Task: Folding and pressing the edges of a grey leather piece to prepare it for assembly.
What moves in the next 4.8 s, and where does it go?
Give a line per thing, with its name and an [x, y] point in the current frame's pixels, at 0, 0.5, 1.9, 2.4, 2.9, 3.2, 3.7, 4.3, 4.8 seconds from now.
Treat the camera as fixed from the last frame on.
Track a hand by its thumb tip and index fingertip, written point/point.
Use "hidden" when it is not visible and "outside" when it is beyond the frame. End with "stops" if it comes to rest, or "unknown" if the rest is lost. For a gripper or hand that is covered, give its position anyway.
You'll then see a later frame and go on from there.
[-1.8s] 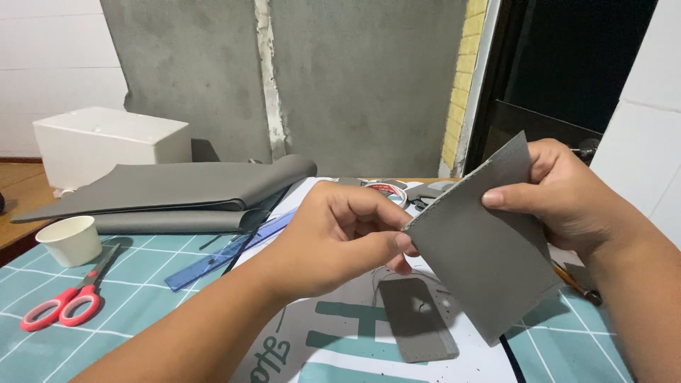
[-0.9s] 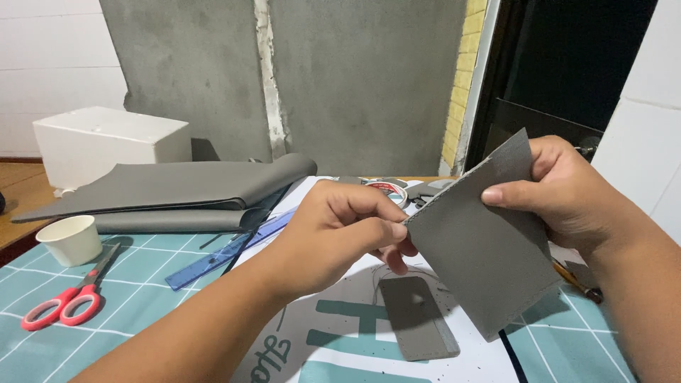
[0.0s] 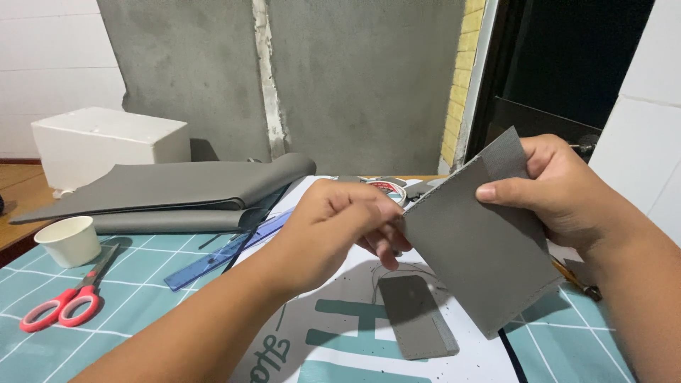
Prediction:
grey leather pouch with flap: [483, 234] [475, 235] [426, 193] [427, 203] [441, 225] [444, 229] [441, 203] [445, 221] [448, 215]
left hand: [393, 207]/[405, 241] [358, 163]/[396, 217] [363, 211]/[361, 220] [359, 210]/[357, 224] [413, 252]/[419, 222] [415, 255]/[418, 222] [391, 235]/[398, 197] [441, 259]/[433, 183] [441, 260]/[437, 192]
right hand: [476, 187]/[475, 185] [465, 190]/[463, 192] [474, 171]/[479, 162] [469, 171]/[473, 170] [448, 190]/[452, 187] [445, 194]/[447, 192] [469, 170]/[467, 171] [441, 181]/[441, 182] [447, 169]/[450, 179]

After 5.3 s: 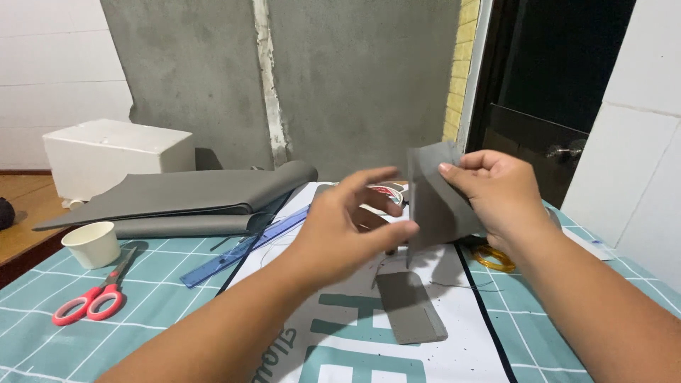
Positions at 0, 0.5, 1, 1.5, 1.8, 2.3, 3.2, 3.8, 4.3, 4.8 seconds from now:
grey leather pouch with flap: [438, 202] [414, 193] [406, 192] [408, 193] [402, 186] [414, 133] [426, 202] [427, 202] [428, 201] [409, 181]
left hand: [413, 228]/[398, 172] [411, 242]/[412, 177] [383, 202]/[391, 193] [371, 195]/[386, 191] [377, 192]/[390, 190] [350, 174]/[328, 144] [415, 237]/[416, 183] [415, 241]/[416, 185] [413, 241]/[418, 186] [365, 181]/[371, 177]
right hand: [440, 166]/[451, 166] [435, 163]/[443, 179] [439, 155]/[442, 188] [454, 148]/[439, 191] [445, 160]/[412, 199] [446, 174]/[440, 183] [423, 188]/[424, 188] [426, 185]/[426, 185] [431, 185]/[428, 187] [444, 175]/[438, 178]

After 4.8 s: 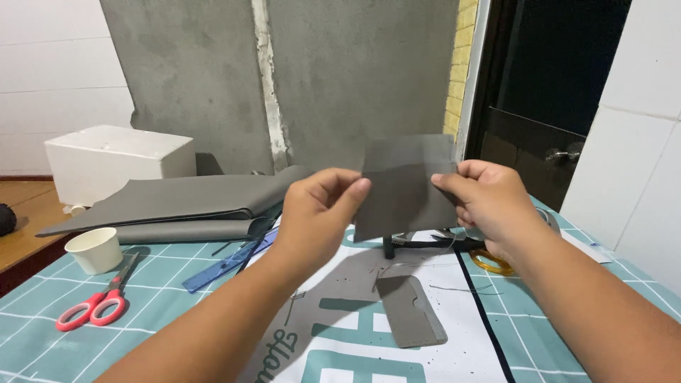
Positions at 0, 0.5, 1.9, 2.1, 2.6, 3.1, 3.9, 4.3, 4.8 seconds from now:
grey leather pouch with flap: [406, 186] [401, 180] [387, 183] [385, 182] [388, 179] [389, 178] [396, 185] [395, 181] [397, 170]
left hand: [364, 186]/[369, 182] [342, 190]/[345, 178] [344, 190]/[352, 192] [347, 182]/[357, 176] [351, 187]/[361, 172] [346, 186]/[357, 189] [348, 178]/[362, 178] [341, 193]/[347, 182] [344, 194]/[349, 177]
right hand: [441, 179]/[436, 183] [445, 172]/[441, 174] [441, 178]/[428, 178] [436, 183]/[425, 180] [437, 180]/[430, 176] [443, 161]/[429, 179] [453, 142]/[435, 169] [450, 148]/[440, 164] [453, 147]/[441, 164]

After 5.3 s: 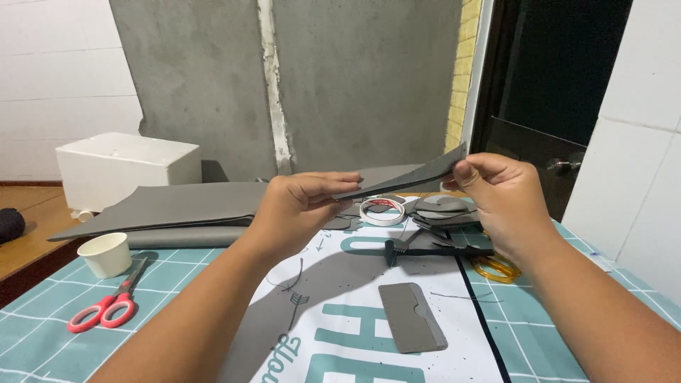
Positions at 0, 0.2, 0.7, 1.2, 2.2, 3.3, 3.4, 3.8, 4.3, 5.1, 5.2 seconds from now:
grey leather pouch with flap: [402, 181] [402, 180] [395, 189] [394, 204] [387, 220] [372, 186] [373, 188] [429, 220] [413, 227] [413, 237] [409, 238]
left hand: [350, 205]/[356, 186] [349, 207]/[356, 186] [341, 191]/[350, 195] [336, 187]/[346, 183] [336, 187]/[345, 186] [329, 182]/[333, 175] [331, 185]/[334, 179] [381, 242]/[388, 237] [374, 208]/[386, 212] [361, 227]/[379, 207] [361, 228]/[382, 200]
right hand: [457, 160]/[446, 169] [457, 159]/[445, 169] [452, 157]/[441, 178] [445, 162]/[438, 181] [422, 193]/[422, 188] [413, 224]/[419, 222] [417, 223]/[420, 220] [449, 168]/[452, 164] [431, 196]/[423, 179] [435, 208]/[424, 182] [431, 210]/[421, 180]

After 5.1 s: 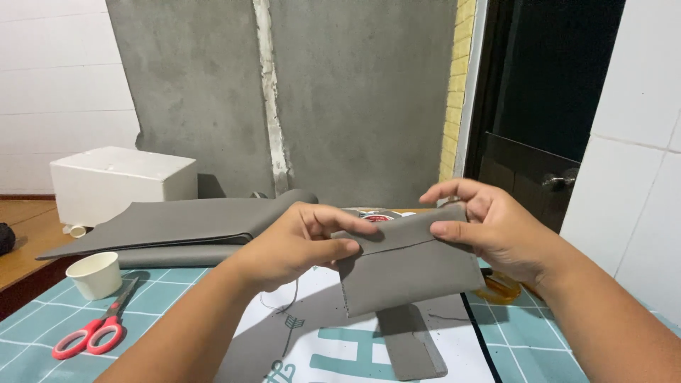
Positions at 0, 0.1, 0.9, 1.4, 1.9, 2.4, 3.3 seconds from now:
grey leather pouch with flap: [410, 261] [405, 262] [390, 271] [362, 254] [366, 237] [386, 274] [421, 173]
left hand: [356, 250]/[375, 230] [356, 252]/[377, 223] [322, 264]/[375, 246] [319, 209]/[302, 239] [317, 199]/[325, 188] [418, 243]/[403, 242] [370, 200]/[323, 165]
right hand: [431, 231]/[420, 203] [427, 234]/[417, 202] [427, 225]/[403, 223] [442, 201]/[408, 225] [411, 242]/[437, 256] [421, 243]/[419, 251] [435, 207]/[425, 196]

